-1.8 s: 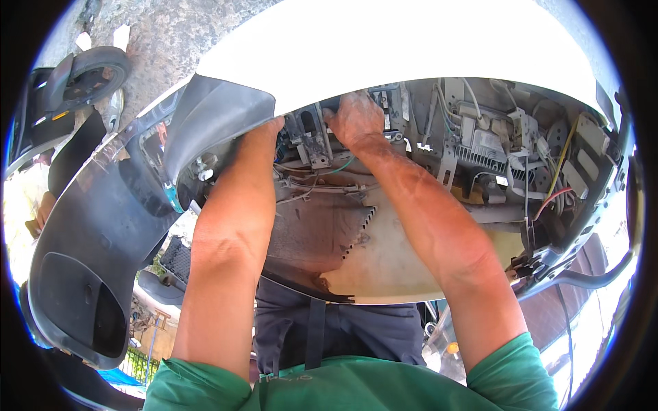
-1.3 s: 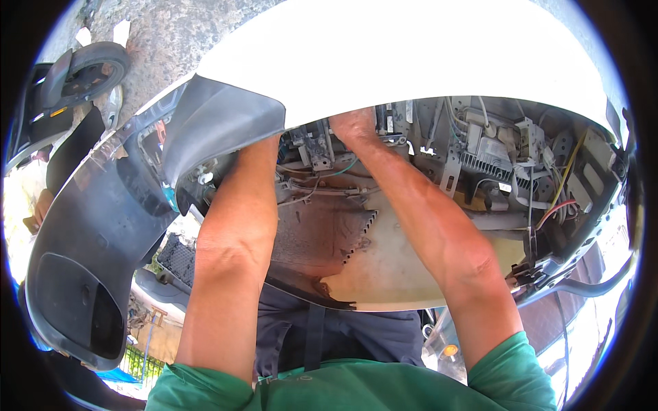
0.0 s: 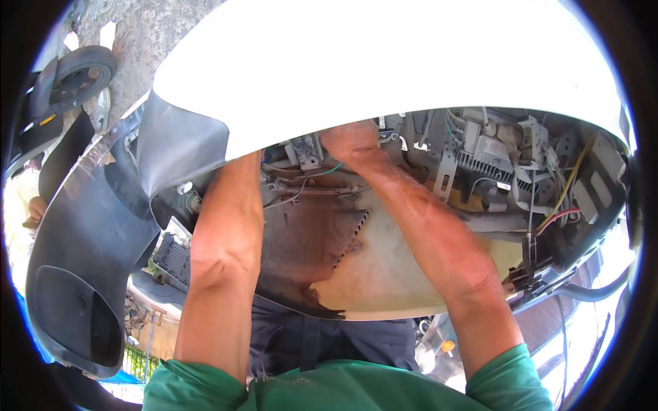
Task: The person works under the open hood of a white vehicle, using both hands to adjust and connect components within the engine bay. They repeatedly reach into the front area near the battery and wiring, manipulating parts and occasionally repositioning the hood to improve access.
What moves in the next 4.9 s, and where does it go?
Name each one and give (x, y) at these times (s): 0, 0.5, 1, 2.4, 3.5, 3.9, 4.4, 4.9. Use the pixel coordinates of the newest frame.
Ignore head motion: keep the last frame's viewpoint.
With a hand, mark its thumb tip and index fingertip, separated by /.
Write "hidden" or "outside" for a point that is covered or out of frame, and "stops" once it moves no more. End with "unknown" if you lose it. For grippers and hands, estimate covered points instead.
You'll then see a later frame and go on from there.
dark blue-black battery: (323, 147) (336, 133) (333, 135) (324, 124) hidden hidden hidden hidden
left hand: (240, 76)/(253, 83) (256, 90)/(260, 96) (283, 107)/(275, 108) (273, 106)/(269, 107) (268, 55)/(278, 58) (262, 66)/(271, 68) (252, 82)/(261, 83) (258, 75)/(268, 76)
right hand: (318, 123)/(352, 95) (365, 150)/(376, 152) (340, 160)/(366, 141) (331, 148)/(339, 139) (313, 78)/(327, 69) (320, 75)/(327, 72) (322, 70)/(335, 67) (336, 86)/(350, 80)

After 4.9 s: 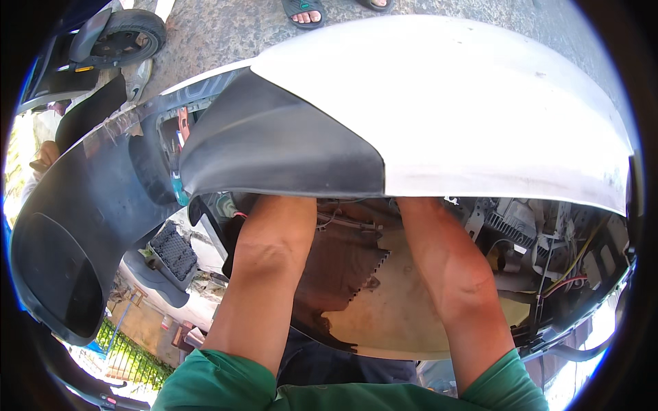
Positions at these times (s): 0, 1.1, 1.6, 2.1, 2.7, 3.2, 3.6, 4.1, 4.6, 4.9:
dark blue-black battery: hidden (365, 180) (368, 167) (362, 138) (362, 138) (360, 162) (360, 147) (364, 147) (363, 150) (362, 152)
left hand: (308, 92)/(316, 95) (302, 109)/(308, 111) (306, 101)/(311, 103) (301, 91)/(309, 89) (306, 91)/(312, 92) (302, 92)/(318, 97) (303, 88)/(319, 94) (306, 88)/(319, 92) (302, 98)/(309, 94) (304, 105)/(307, 99)
right hand: (382, 122)/(393, 118) (378, 108)/(389, 109) (379, 105)/(392, 105) (383, 95)/(390, 99) (393, 96)/(385, 100) (398, 87)/(386, 90) (398, 93)/(387, 96) (368, 118)/(389, 105) (373, 119)/(387, 111) (377, 118)/(389, 112)

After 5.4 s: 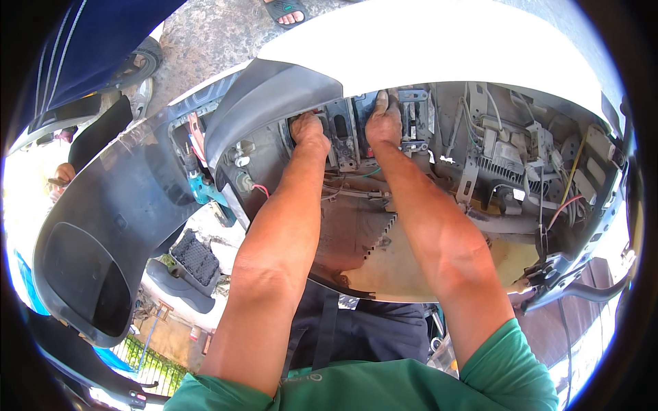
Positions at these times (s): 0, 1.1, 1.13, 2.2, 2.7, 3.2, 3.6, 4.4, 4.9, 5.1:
dark blue-black battery: (360, 125) (356, 153) (355, 154) (351, 146) (351, 142) (353, 140) (353, 140) (352, 129) (356, 140) (360, 141)
left hand: (305, 104)/(310, 104) (302, 108)/(309, 110) (302, 108)/(310, 110) (304, 103)/(317, 101) (305, 100)/(318, 96) (316, 94)/(328, 96) (312, 103)/(319, 109) (309, 107)/(316, 111) (307, 110)/(311, 114) (308, 111)/(312, 116)
right hand: (379, 92)/(389, 98) (354, 117)/(380, 103) (354, 116)/(380, 103) (354, 111)/(380, 100) (355, 110)/(383, 100) (355, 111)/(382, 99) (357, 109)/(383, 99) (358, 108)/(381, 97) (367, 141)/(364, 114) (365, 162)/(363, 138)

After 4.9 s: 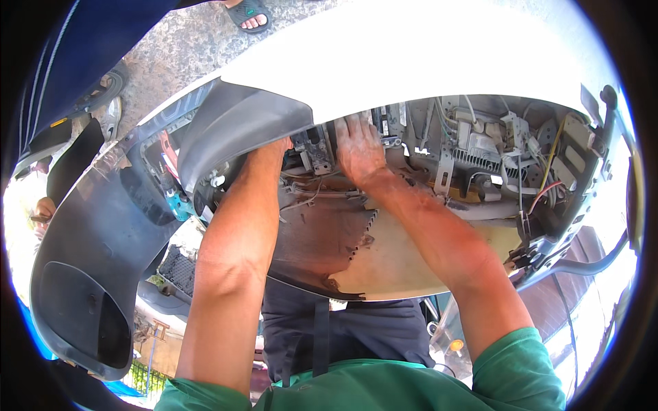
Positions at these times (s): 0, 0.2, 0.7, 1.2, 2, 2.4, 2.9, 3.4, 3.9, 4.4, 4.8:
dark blue-black battery: (332, 140) (335, 141) (344, 134) (346, 136) (343, 124) (345, 122) (345, 117) (344, 120) (337, 126) (334, 134) (333, 139)
red metal battery hold-down bracket: (287, 143) (288, 144) (291, 144) (302, 151) (292, 152) (296, 149) (293, 145) (292, 145) (312, 128) stops
left hand: (281, 113)/(285, 116) (282, 114)/(286, 118) (280, 114)/(284, 119) (287, 121)/(292, 122) (275, 110)/(290, 119) (279, 97)/(293, 109) (276, 66)/(293, 79) (293, 61)/(311, 77) (297, 58)/(320, 76) (285, 70)/(297, 85) (283, 74)/(291, 87)
right hand: (344, 140)/(339, 113) (343, 161)/(339, 137) (347, 166)/(362, 132) (365, 149)/(367, 127) (360, 148)/(363, 126) (362, 151)/(364, 129) (360, 152)/(364, 131) (360, 150)/(363, 127) (361, 125)/(352, 106) (332, 85)/(325, 94) (332, 101)/(330, 101)

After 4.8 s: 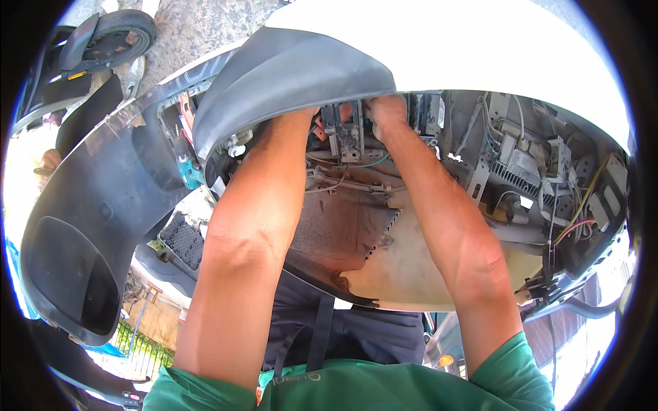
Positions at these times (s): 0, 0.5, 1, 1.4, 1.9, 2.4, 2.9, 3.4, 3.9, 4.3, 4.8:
dark blue-black battery: (367, 125) (366, 112) (356, 124) (360, 124) (361, 128) (377, 125) stops
red metal battery hold-down bracket: (344, 113) (368, 85) (357, 102) (356, 105) (357, 107) (354, 108) (361, 107) stops
left hand: (320, 51)/(327, 66) (342, 111)/(318, 123) (335, 133)/(305, 133) (334, 131)/(309, 126) (328, 129)/(308, 116) (332, 128)/(304, 117) (333, 132)/(326, 121) (330, 119)/(321, 115) (328, 111)/(316, 114) (330, 109)/(316, 113) (324, 116)/(310, 115)
right hand: (368, 87)/(366, 86) (382, 66)/(373, 66) (380, 90)/(374, 87) (379, 97)/(372, 95) (384, 103)/(376, 100) (377, 102)/(370, 100) (392, 98)/(380, 97) (391, 108)/(382, 105) (385, 115)/(375, 116) (410, 119)/(424, 105) (401, 120)/(417, 105)

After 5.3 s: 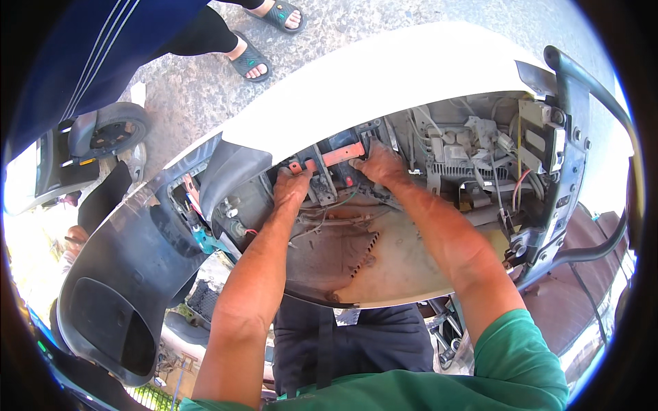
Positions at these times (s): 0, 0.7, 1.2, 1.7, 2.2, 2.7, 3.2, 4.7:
left hand: (307, 169)/(296, 176) (314, 171)/(286, 171) (315, 172)/(289, 167) (314, 174)/(297, 169) (315, 201)/(297, 170) (351, 145)/(344, 144) (347, 144)/(335, 144) (287, 156)/(288, 157)
right hand: (351, 164)/(368, 143) (355, 147)/(367, 148) stops

